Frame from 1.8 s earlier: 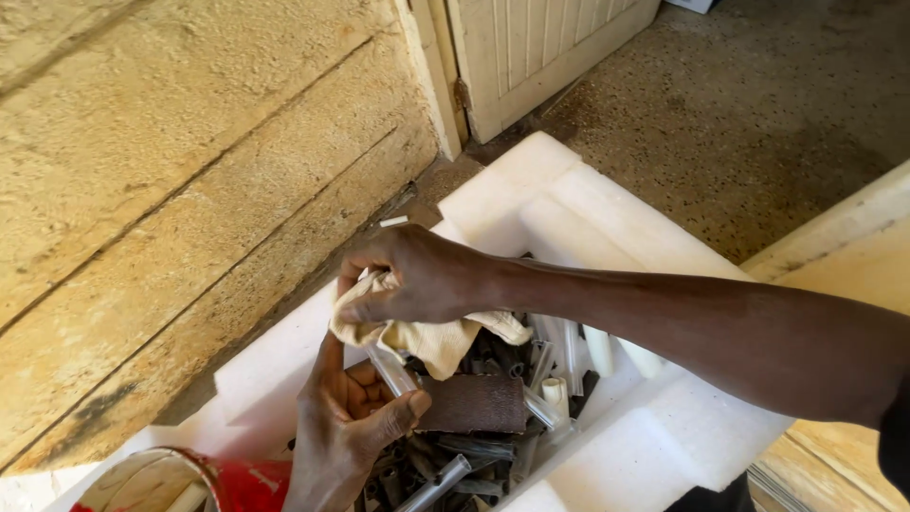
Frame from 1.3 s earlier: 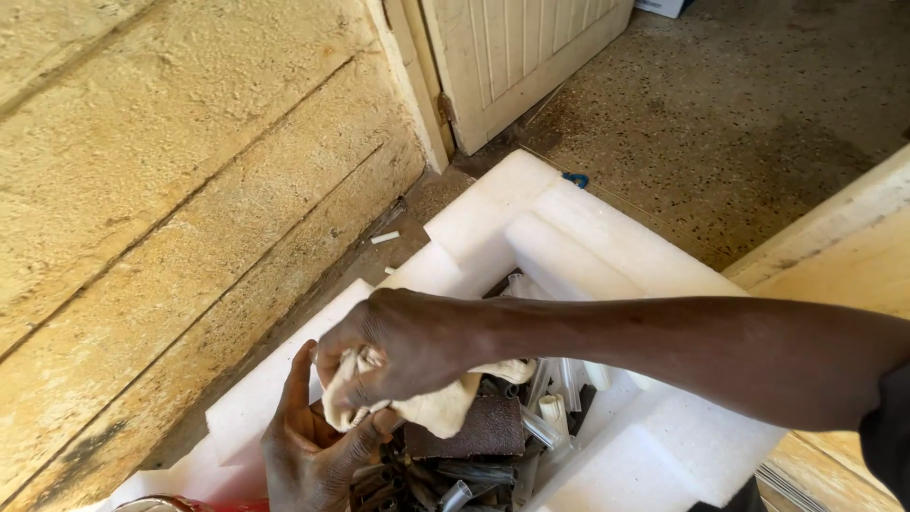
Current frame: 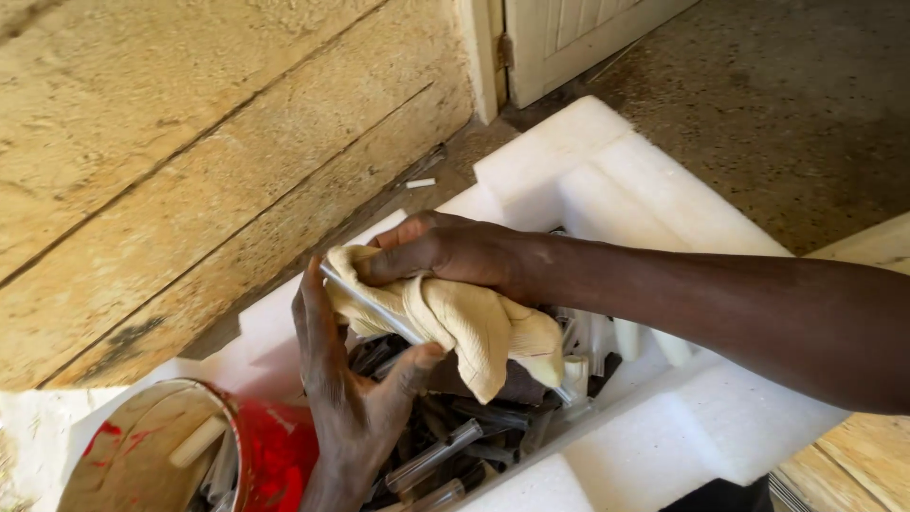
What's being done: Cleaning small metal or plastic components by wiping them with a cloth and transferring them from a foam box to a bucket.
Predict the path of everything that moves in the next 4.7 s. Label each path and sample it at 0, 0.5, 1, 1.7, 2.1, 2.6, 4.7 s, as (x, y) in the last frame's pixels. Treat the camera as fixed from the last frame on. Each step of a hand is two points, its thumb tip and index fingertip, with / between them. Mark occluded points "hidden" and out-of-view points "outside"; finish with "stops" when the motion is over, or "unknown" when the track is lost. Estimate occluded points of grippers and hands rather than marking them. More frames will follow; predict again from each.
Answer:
cream cloth: (462, 324) (438, 348) (435, 343) (434, 349) (437, 348) (438, 412) (409, 383)
clear plastic tube: (373, 304) (359, 292) (339, 296) (325, 293) (335, 289) (321, 360) (109, 504)
left hand: (423, 348)/(304, 261) (429, 340)/(321, 271) (440, 350)/(321, 262) (404, 329)/(303, 271) (423, 333)/(309, 267) (431, 411)/(296, 335) (137, 511)/outside
right hand: (361, 276)/(349, 296) (387, 329)/(394, 310) (363, 283)/(403, 299) (354, 303)/(370, 318) (367, 323)/(377, 325) (362, 396)/(375, 385) (347, 353)/(357, 354)

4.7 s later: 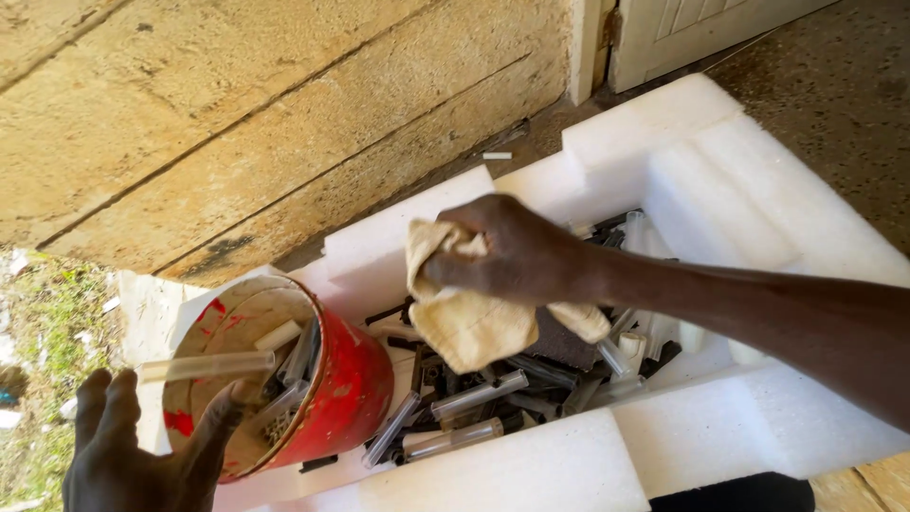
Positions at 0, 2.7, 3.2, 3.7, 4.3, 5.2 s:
cream cloth: (472, 320) (424, 387) (467, 342) (473, 346) (480, 351) (471, 356)
clear plastic tube: (479, 394) hidden (377, 281) hidden hidden hidden
left hand: (226, 379)/(135, 352) (400, 371)/(337, 311) (455, 327)/(341, 254) unknown
right hand: (424, 280)/(430, 285) (355, 321)/(365, 337) (403, 274)/(401, 292) unknown

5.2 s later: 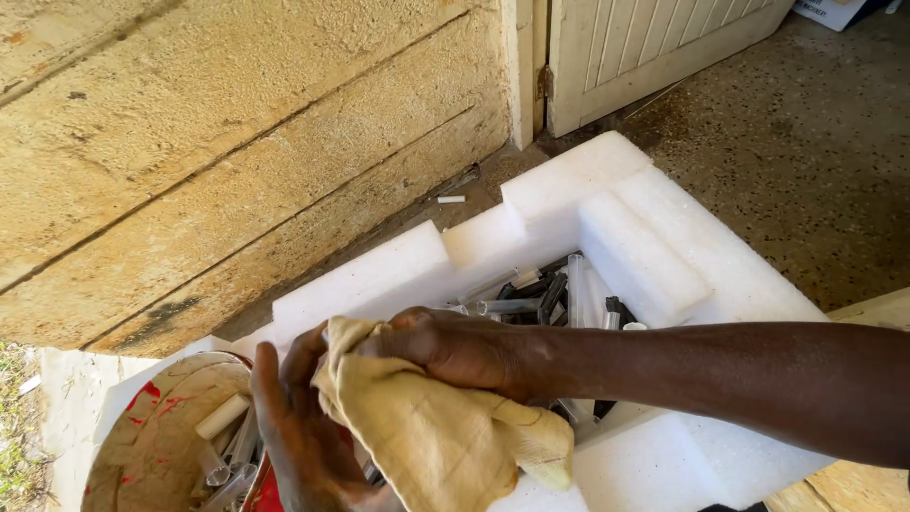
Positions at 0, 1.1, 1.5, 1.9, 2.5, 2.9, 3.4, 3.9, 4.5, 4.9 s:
cream cloth: (427, 430) (423, 374) (428, 328) (437, 300) (447, 320) (442, 304) (440, 321) (415, 441) (436, 434) (452, 429)
clear plastic tube: hidden (84, 439) (239, 397) stops
long clear tube with cream cap: hidden hidden hidden hidden (320, 361) (383, 301) (393, 288) (340, 367) (320, 364) (301, 361)
left hand: (341, 416)/(267, 352) (133, 405)/(70, 361) (212, 424)/(184, 408) (370, 416)/(378, 387) (312, 421)/(311, 376) (396, 332)/(426, 321) (427, 345)/(439, 355) (405, 430)/(394, 401) unknown
right hand: (352, 347)/(337, 360) (365, 321)/(388, 336) (378, 274)/(403, 289) (395, 242)/(420, 257) (392, 267)/(436, 267) (390, 230)/(420, 258) (386, 263)/(404, 280) (355, 405)/(346, 378) unknown

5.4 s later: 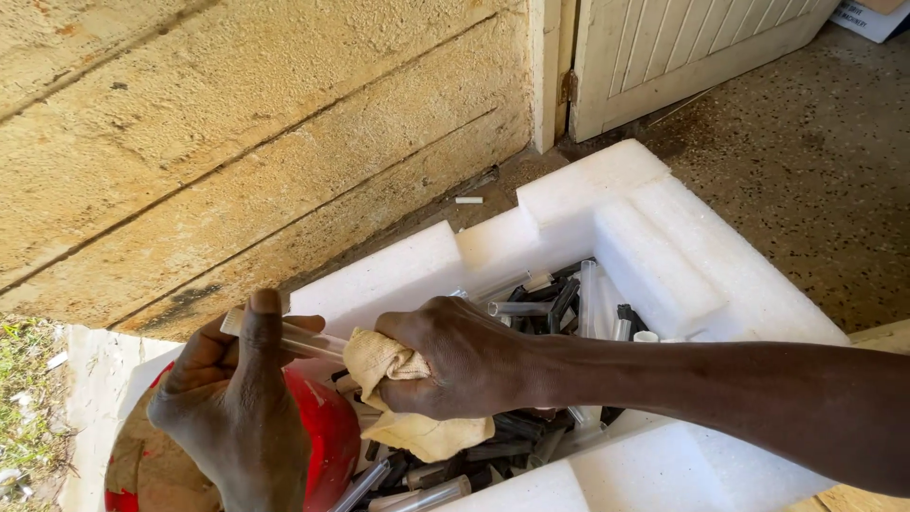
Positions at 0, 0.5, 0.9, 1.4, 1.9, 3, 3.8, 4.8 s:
cream cloth: (419, 420) (459, 428) (436, 419) (438, 440) (438, 424) (436, 306) (452, 317) (469, 339)
long clear tube with cream cap: (303, 338) (334, 352) (351, 344) (307, 349) (224, 309) (180, 394) (224, 409) (224, 409)
clear plastic tube: (397, 376) (397, 376) (397, 376) (397, 376) (397, 376) (397, 376) hidden (446, 341)
left hand: (272, 293)/(301, 312) (297, 337)/(314, 320) (326, 314)/(355, 314) (232, 308)/(271, 300) (268, 324)/(289, 302) (175, 423)/(168, 394) (402, 384)/(404, 378) (474, 350)/(434, 270)
right hand: (381, 393)/(399, 374) (379, 383)/(398, 387) (381, 392)/(406, 377) (378, 413)/(353, 393) (377, 385)/(377, 357) (408, 248)/(410, 263) (405, 275)/(418, 263) (398, 292)/(416, 308)

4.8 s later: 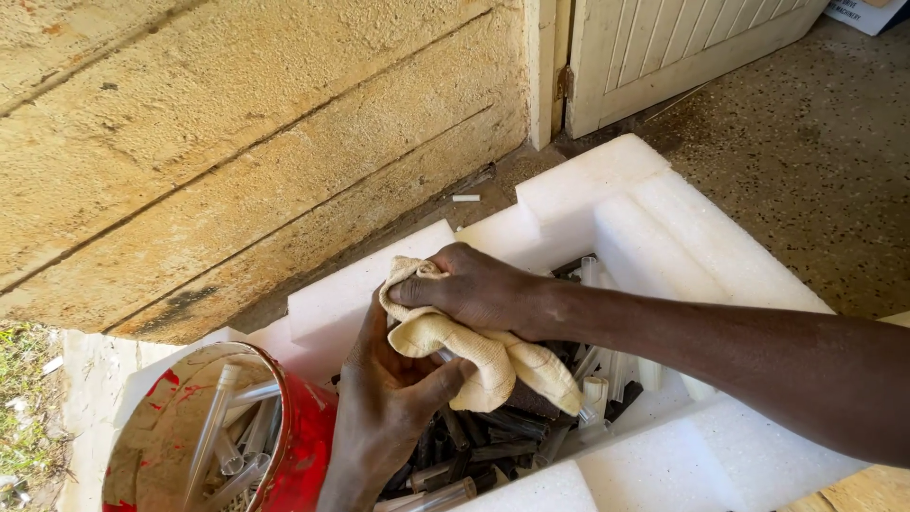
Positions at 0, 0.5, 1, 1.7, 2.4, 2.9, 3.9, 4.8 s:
cream cloth: (462, 348) (452, 382) (395, 372) (438, 419) (436, 454) (431, 349) (462, 261) (447, 350)
clear plastic tube: (438, 351) hidden hidden hidden hidden (132, 398) hidden hidden
left hand: (466, 362)/(425, 278) (432, 369)/(370, 285) (409, 411)/(315, 323) (427, 463)/(351, 324) (419, 491)/(353, 343) (199, 432)/(70, 398) (399, 373)/(391, 373) (397, 337)/(403, 308)
right hand: (388, 301)/(407, 318) (369, 336)/(369, 342) (379, 399)/(388, 380) (358, 370)/(345, 387) (366, 415)/(365, 402) (364, 302)/(376, 314) (420, 209)/(438, 218) (375, 305)/(411, 315)

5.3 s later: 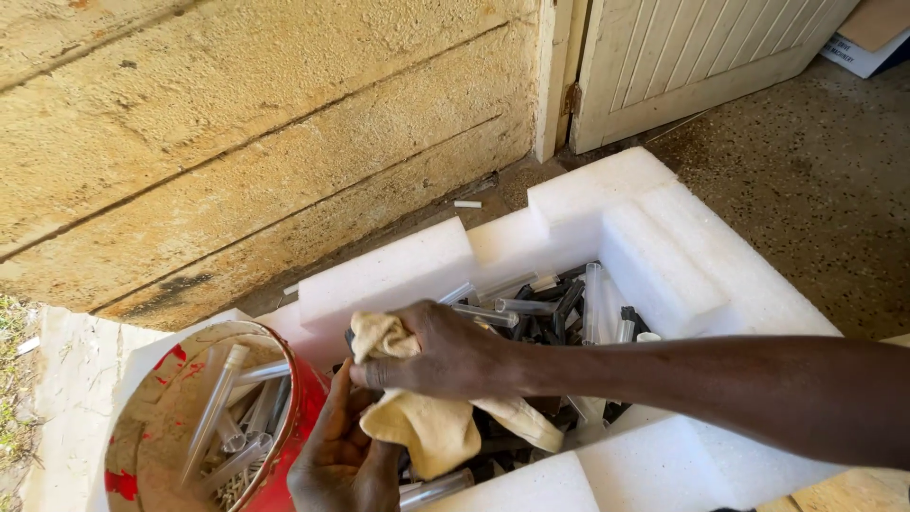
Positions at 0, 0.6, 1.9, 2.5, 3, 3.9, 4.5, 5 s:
cream cloth: (424, 420) (389, 388) (442, 436) (471, 436) (484, 420) (482, 290) (473, 318) (451, 360)
left hand: (405, 406)/(351, 362) (386, 393)/(348, 357) (321, 303)/(348, 301) (350, 360)/(337, 330) (401, 392)/(355, 342) (331, 369)/(320, 335) (405, 387)/(409, 380) (413, 340)/(384, 285)
right hand: (352, 376)/(374, 377) (324, 355)/(363, 335) (384, 396)/(391, 379) (390, 431)/(386, 418) (377, 382)/(364, 384) (413, 242)/(434, 227) (431, 278)/(399, 253) (397, 314)/(389, 321)

